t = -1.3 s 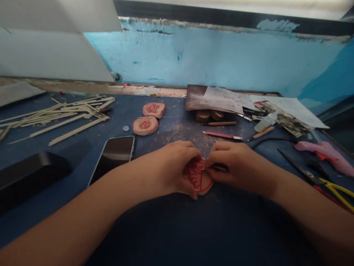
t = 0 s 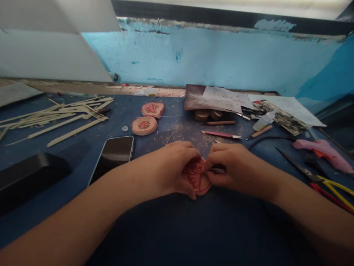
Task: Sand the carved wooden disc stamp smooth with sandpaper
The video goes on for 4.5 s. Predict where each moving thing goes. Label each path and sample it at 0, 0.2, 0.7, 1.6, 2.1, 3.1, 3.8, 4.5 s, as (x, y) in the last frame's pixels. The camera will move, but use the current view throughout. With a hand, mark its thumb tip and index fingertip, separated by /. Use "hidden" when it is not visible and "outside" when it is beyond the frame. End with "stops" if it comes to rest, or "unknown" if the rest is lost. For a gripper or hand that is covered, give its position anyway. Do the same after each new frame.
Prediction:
left hand: (200, 199)/(202, 166) (199, 200)/(200, 168) (200, 200)/(199, 167) (197, 199)/(201, 167) (197, 198)/(200, 167) (196, 199)/(196, 171) stops
right hand: (208, 182)/(203, 186) (208, 184)/(202, 189) (207, 186)/(203, 191) (212, 176)/(206, 180) (212, 175)/(206, 179) (208, 170)/(204, 166) (209, 174)/(204, 175) (207, 182)/(205, 184)

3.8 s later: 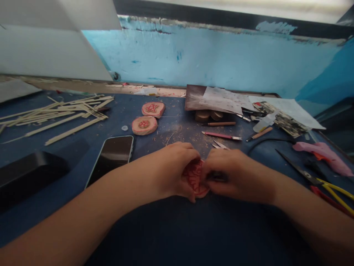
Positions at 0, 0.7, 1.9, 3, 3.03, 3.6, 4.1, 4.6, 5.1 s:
small folded sandpaper piece: (215, 177) (215, 169) (213, 173) (214, 165) (216, 168) (216, 182) (216, 167) (217, 177) (216, 178)
right hand: (210, 175)/(205, 175) (207, 182)/(205, 184) (208, 174)/(203, 174) (211, 180)/(205, 181) (211, 182)/(204, 183) (211, 183)/(206, 187) (213, 180)/(205, 183) (212, 180)/(207, 186) (213, 179)/(207, 182)

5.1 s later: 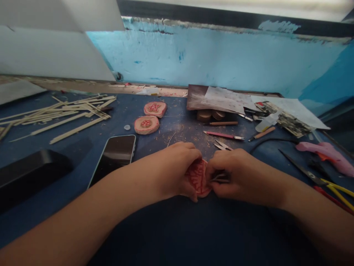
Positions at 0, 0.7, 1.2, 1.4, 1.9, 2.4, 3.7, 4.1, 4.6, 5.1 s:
small folded sandpaper piece: (218, 178) (217, 182) (212, 187) (216, 179) (215, 188) (213, 189) (217, 161) (215, 161) stops
right hand: (216, 179)/(209, 181) (212, 178)/(208, 181) (212, 182)/(206, 184) (212, 181)/(206, 184) (211, 184)/(205, 187) (212, 183)/(206, 185) (213, 164)/(208, 163) (209, 170)/(204, 172) (210, 175)/(204, 175) (206, 174)/(203, 175)

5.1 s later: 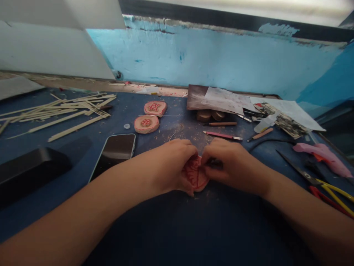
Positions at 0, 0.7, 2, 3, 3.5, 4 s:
wooden disc with red animal carving: (196, 173) (196, 176) (196, 173) (195, 174) (196, 176) (203, 162)
small folded sandpaper piece: (213, 164) (214, 162) (214, 171) (211, 166) (217, 149) (221, 148)
left hand: (197, 196)/(193, 170) (193, 195)/(196, 169) (196, 192)/(192, 168) (194, 192)/(192, 170) (194, 196)/(195, 168) (198, 171)/(215, 150)
right hand: (205, 175)/(202, 176) (211, 164)/(208, 164) (207, 174)/(204, 175) (207, 166)/(203, 167) (210, 154)/(208, 152) (210, 154)/(206, 152)

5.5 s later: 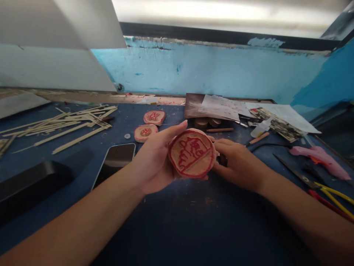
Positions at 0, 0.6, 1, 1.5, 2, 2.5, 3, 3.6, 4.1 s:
small folded sandpaper piece: (220, 156) (220, 139) (212, 151) (212, 152) (210, 155) (208, 157) (210, 157) (201, 179) (201, 180)
left hand: (189, 124)/(210, 134) (189, 122)/(207, 131) (186, 122)/(202, 131) (186, 123)/(206, 129) (189, 125)/(204, 134) (189, 128)/(205, 135) stops
right hand: (208, 161)/(205, 155) (218, 142)/(216, 137) (214, 153)/(212, 145) (212, 153)/(212, 148) (209, 161)/(207, 161) (206, 165)/(203, 166) (209, 164)/(206, 166) (207, 168)/(207, 172) (207, 167)/(206, 171)

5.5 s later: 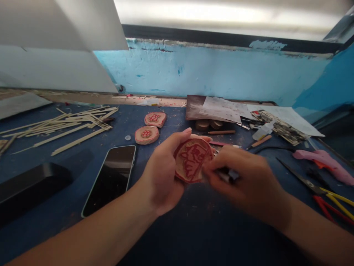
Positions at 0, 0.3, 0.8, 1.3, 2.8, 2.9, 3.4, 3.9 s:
wooden disc with red animal carving: (194, 159) (193, 160) (191, 156) (189, 156) (186, 154) (186, 154) (188, 158) (185, 156)
small folded sandpaper piece: (217, 174) (205, 182) (205, 178) (222, 157) (223, 147) (222, 149) (211, 156) (216, 153)
left hand: (192, 129)/(210, 138) (189, 128)/(208, 135) (187, 129)/(207, 134) (184, 127)/(206, 133) (183, 124)/(203, 127) (183, 124)/(204, 127) (181, 127)/(205, 135) (177, 125)/(199, 131)
right hand: (213, 168)/(214, 173) (212, 169)/(214, 175) (211, 173)/(212, 178) (222, 158)/(222, 152) (224, 151)/(226, 140) (222, 155)/(225, 143) (216, 161)/(212, 157) (222, 160)/(215, 154)

